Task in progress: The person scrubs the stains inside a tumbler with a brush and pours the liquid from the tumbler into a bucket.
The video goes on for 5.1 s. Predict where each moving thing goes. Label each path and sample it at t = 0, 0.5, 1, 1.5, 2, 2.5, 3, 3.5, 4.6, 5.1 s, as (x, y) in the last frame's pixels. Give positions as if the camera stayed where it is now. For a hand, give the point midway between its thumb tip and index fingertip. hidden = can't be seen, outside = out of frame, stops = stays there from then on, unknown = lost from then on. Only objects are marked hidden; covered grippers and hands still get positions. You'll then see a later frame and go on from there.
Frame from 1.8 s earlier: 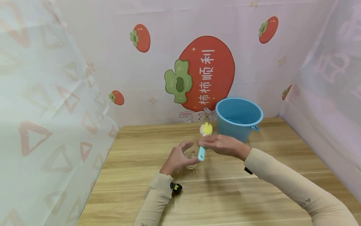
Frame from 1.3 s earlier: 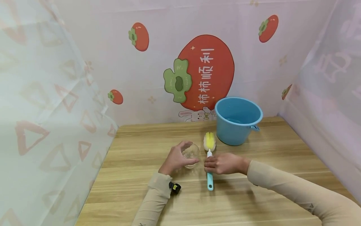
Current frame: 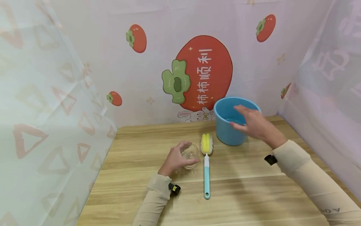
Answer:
clear glass tumbler: (190, 156) (190, 156) (190, 157) (190, 156) (189, 155) (191, 138) (197, 121) (204, 110) (213, 103) (214, 103)
left hand: (192, 153) (192, 153) (192, 153) (192, 154) (192, 151) (194, 133) (201, 117) (206, 107) (214, 103) (216, 104)
right hand: (230, 117) (251, 107) stops

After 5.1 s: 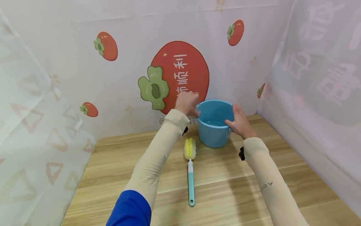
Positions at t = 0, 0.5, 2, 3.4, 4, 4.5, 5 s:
clear glass tumbler: (193, 107) (193, 106) (191, 105) (190, 103) (178, 103) (168, 129) (172, 150)
left hand: (195, 108) (196, 108) (197, 105) (199, 102) (180, 99) (170, 124) (172, 145)

